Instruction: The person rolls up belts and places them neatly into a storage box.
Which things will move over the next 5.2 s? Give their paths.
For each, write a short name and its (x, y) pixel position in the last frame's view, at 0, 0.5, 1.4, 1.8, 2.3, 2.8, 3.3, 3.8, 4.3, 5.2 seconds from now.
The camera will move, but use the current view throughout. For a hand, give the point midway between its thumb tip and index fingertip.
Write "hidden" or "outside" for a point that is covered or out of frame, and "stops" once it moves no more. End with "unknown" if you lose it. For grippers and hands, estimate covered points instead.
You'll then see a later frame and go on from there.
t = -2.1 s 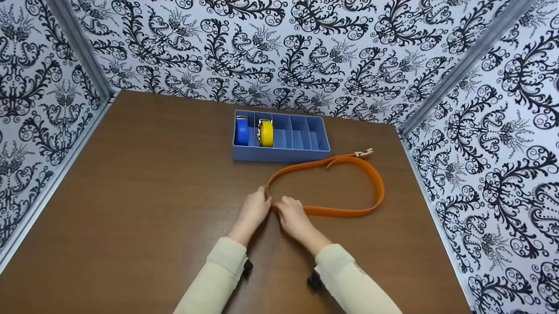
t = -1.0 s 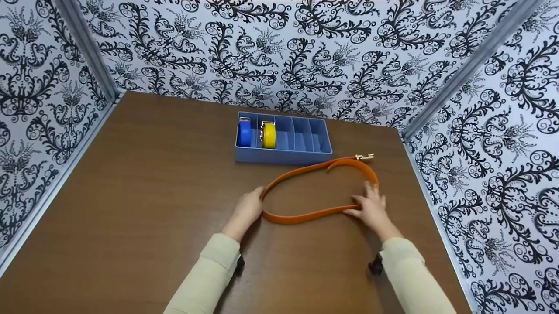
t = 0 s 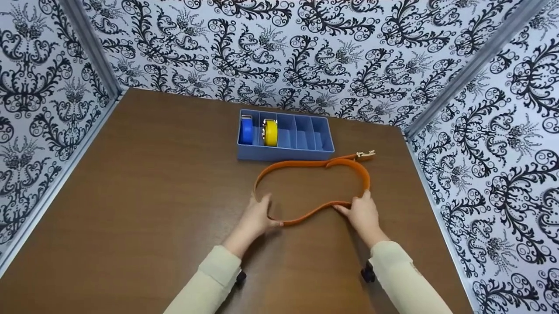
orange belt with metal buckle: (256, 188) (236, 181) (220, 181) (200, 173) (193, 171) (182, 156) (181, 154) (183, 144) (184, 143) (191, 131)
left hand: (277, 210) (265, 200) (253, 238) (227, 218) (239, 207) (251, 198) (228, 197) (225, 187) stops
right hand: (346, 209) (323, 220) (314, 218) (308, 217) (292, 212) (271, 209) (271, 203) (310, 181) (314, 173) (317, 186)

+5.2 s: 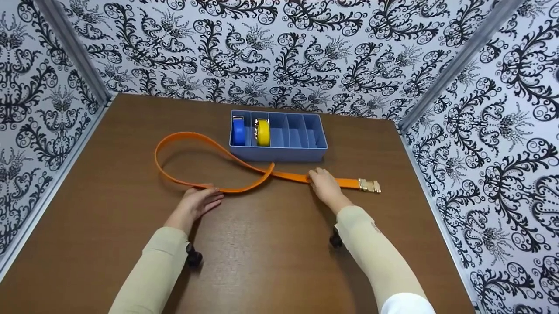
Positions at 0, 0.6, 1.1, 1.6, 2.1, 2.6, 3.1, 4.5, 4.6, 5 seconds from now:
orange belt with metal buckle: (182, 135) (186, 125) (200, 108) (229, 141) (240, 160) (252, 162) (251, 161) (266, 186) (266, 186) (270, 185)
left hand: (218, 190) (209, 182) (198, 171) (186, 161) (164, 164) (162, 172) (156, 175) (185, 190) (188, 191) (190, 189)
right hand: (312, 184) (319, 179) (334, 166) (342, 173) (346, 176) (328, 177) (314, 183) (344, 182) (346, 180) (358, 184)

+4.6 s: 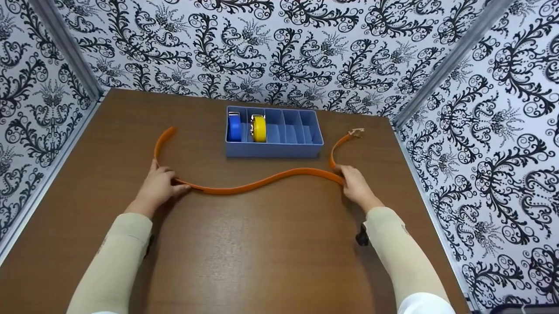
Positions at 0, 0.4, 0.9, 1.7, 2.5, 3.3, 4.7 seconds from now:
orange belt with metal buckle: (262, 182) (266, 181) (279, 165) (293, 166) (301, 165) (303, 167) (295, 167)
left hand: (184, 188) (186, 185) (194, 185) (210, 196) (221, 211) (191, 175) (175, 171)
right hand: (342, 176) (353, 180) (359, 179) (276, 186) (257, 183) (268, 177) (264, 180)

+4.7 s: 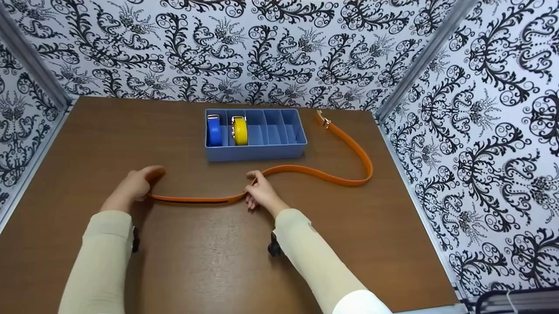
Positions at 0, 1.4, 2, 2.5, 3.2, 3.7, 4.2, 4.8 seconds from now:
left hand: (153, 181) (155, 182) (164, 184) (169, 194) (180, 199) (182, 195) (180, 190) (192, 192)

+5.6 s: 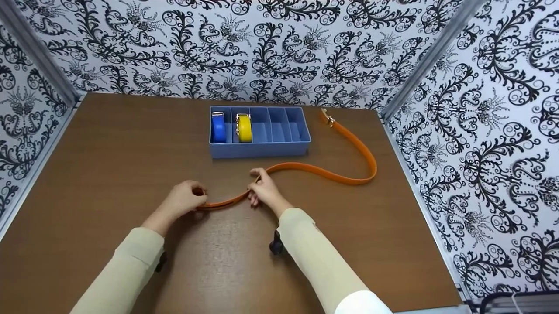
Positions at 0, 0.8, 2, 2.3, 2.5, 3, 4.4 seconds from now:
orange belt with metal buckle: (282, 166) (279, 165) (274, 157) (273, 158) (273, 158) (273, 158) (280, 173)
left hand: (208, 198) (217, 201) (237, 192) (238, 195) (238, 196) (243, 195) (237, 193)
right hand: (251, 181) (251, 176) (243, 198) (240, 202) (240, 202) (241, 205) (245, 203)

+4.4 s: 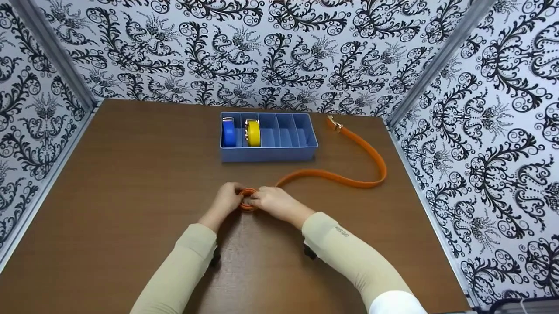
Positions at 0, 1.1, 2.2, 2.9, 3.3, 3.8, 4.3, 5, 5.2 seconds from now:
orange belt with metal buckle: (288, 177) (294, 197) (255, 207) (245, 198) (247, 198) (252, 207) (251, 206) (245, 194) (246, 198)

